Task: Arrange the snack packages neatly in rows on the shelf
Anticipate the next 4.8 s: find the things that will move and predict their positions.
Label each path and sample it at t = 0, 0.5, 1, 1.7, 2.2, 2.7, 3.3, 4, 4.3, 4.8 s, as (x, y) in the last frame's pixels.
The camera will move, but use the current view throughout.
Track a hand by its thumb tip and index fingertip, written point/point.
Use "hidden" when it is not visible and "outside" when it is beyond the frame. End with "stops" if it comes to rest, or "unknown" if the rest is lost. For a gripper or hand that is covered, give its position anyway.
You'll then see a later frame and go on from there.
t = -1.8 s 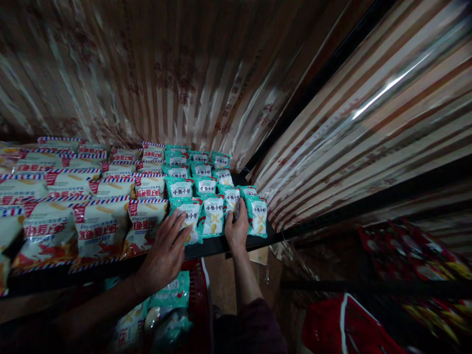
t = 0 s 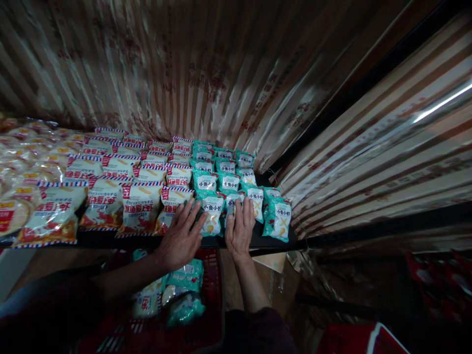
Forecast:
left hand: (200, 235)/(208, 216) (177, 245)/(181, 221) (176, 246)/(179, 221) (175, 249)/(180, 224) (178, 249)/(185, 225) (170, 246)/(174, 223) (149, 236)/(154, 215) (160, 247)/(167, 225) (167, 243)/(173, 222) (169, 239)/(174, 217)
right hand: (230, 217)/(236, 200) (192, 234)/(190, 214) (181, 194)/(175, 188) (179, 187)/(180, 188) (180, 186)/(180, 187) (165, 185)/(160, 179) (156, 180)/(153, 180) (170, 248)/(165, 225) (175, 248)/(171, 225) (174, 250)/(170, 227)

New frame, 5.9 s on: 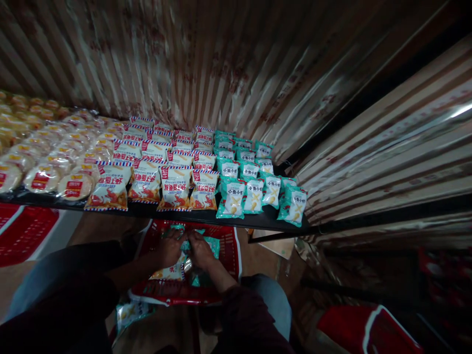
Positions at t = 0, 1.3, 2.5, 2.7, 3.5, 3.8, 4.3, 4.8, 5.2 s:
teal snack packet: (232, 199) (232, 199) (232, 199) (232, 199) (232, 199) (239, 191) (234, 194) (234, 192) (234, 190)
right hand: (189, 252)/(185, 238) (207, 151)/(202, 153) (174, 133)/(170, 132) (189, 143)/(183, 136) (227, 210)/(239, 195) (234, 199)/(245, 187) (226, 205)/(243, 191) (227, 201)/(239, 187) (226, 200)/(239, 185)

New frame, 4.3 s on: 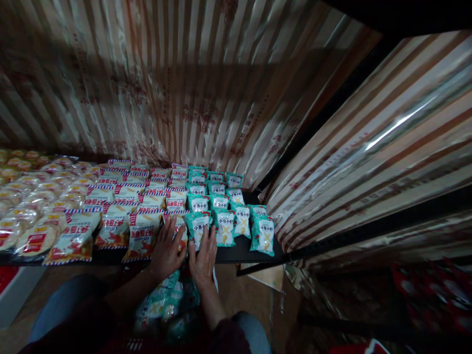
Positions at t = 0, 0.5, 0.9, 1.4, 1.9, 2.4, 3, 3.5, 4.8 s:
teal snack packet: (199, 230) (200, 227) (200, 225) (204, 224) (199, 224) (200, 220) (198, 224) (201, 224) (202, 225)
teal snack packet: (224, 227) (224, 227) (224, 227) (224, 227) (224, 227) (224, 227) (226, 220) (211, 208) (211, 208)
left hand: (184, 243)/(186, 226) (179, 242)/(183, 227) (175, 237)/(180, 222) (199, 213)/(201, 199) (199, 197)/(199, 186) (199, 229)/(206, 213) (199, 245)/(208, 229) (197, 242)/(208, 226) (201, 240)/(208, 224)
right hand: (192, 242)/(207, 227) (194, 238)/(204, 223) (193, 236)/(203, 221) (193, 233)/(204, 218) (193, 228)/(204, 213) (205, 233)/(210, 217) (211, 228)/(208, 217) (188, 186)/(186, 182) (188, 176)/(185, 179)

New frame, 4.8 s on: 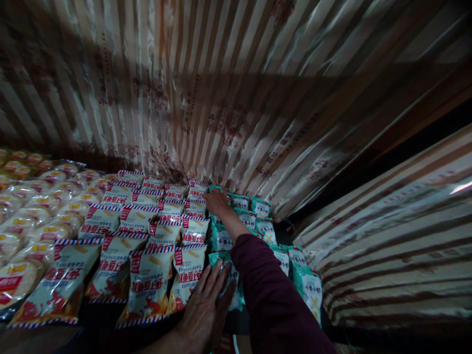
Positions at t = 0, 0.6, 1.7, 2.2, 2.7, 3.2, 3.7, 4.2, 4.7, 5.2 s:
teal snack packet: (264, 286) (264, 286) (264, 286) (264, 286) (265, 281) (259, 275) (260, 280) (261, 286) stops
left hand: (223, 300)/(237, 280) (218, 297)/(236, 279) (223, 304)/(235, 285) (227, 311)/(240, 289) (224, 321)/(242, 304) (218, 313)/(243, 303) (224, 326)/(244, 308) (217, 319)/(242, 302) (218, 316)/(241, 294) (221, 317)/(241, 296)
right hand: (207, 200)/(202, 202) (219, 197)/(216, 192) (219, 233)/(219, 220) (240, 240)/(240, 225) (253, 280)/(272, 265) (247, 275)/(263, 260) (250, 278)/(271, 264) (243, 304)/(245, 282) (241, 303)/(240, 281) (245, 301)/(244, 280)

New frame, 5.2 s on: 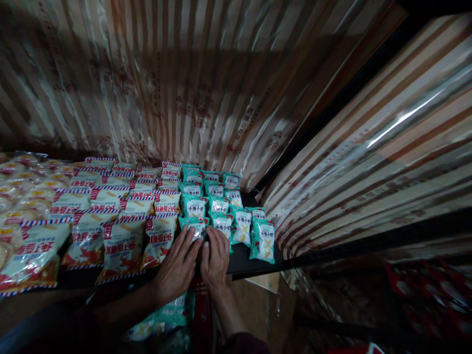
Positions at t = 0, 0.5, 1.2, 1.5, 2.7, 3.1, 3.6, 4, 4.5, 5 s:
teal snack packet: (193, 236) (193, 238) (195, 239) (198, 241) (195, 250) (195, 250) (195, 250) (195, 250) (195, 250) (192, 245)
left hand: (189, 260)/(203, 241) (189, 256)/(202, 240) (191, 257)/(203, 238) (191, 249)/(201, 234) (215, 203)/(218, 195) (217, 199)/(219, 193) (216, 200)/(221, 193) (218, 216)/(225, 209) (222, 243)/(229, 232) (200, 287)/(212, 266)
right hand: (208, 245)/(206, 230) (202, 206)/(204, 198) (220, 229)/(224, 215) (221, 235)/(233, 222) (215, 225)/(227, 212) (211, 228)/(225, 212) (212, 234)/(226, 216) (219, 238)/(229, 222) (241, 242)/(243, 228) (218, 242)/(223, 227)

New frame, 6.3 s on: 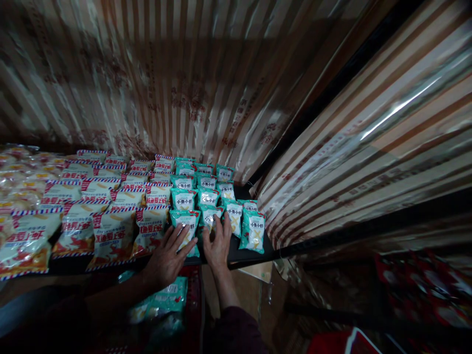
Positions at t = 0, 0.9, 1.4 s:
left hand: (187, 257)/(198, 239) (228, 232)/(232, 219) (227, 226)/(230, 216)
right hand: (207, 228)/(214, 215) (230, 231)/(234, 222) (229, 229)/(229, 218)

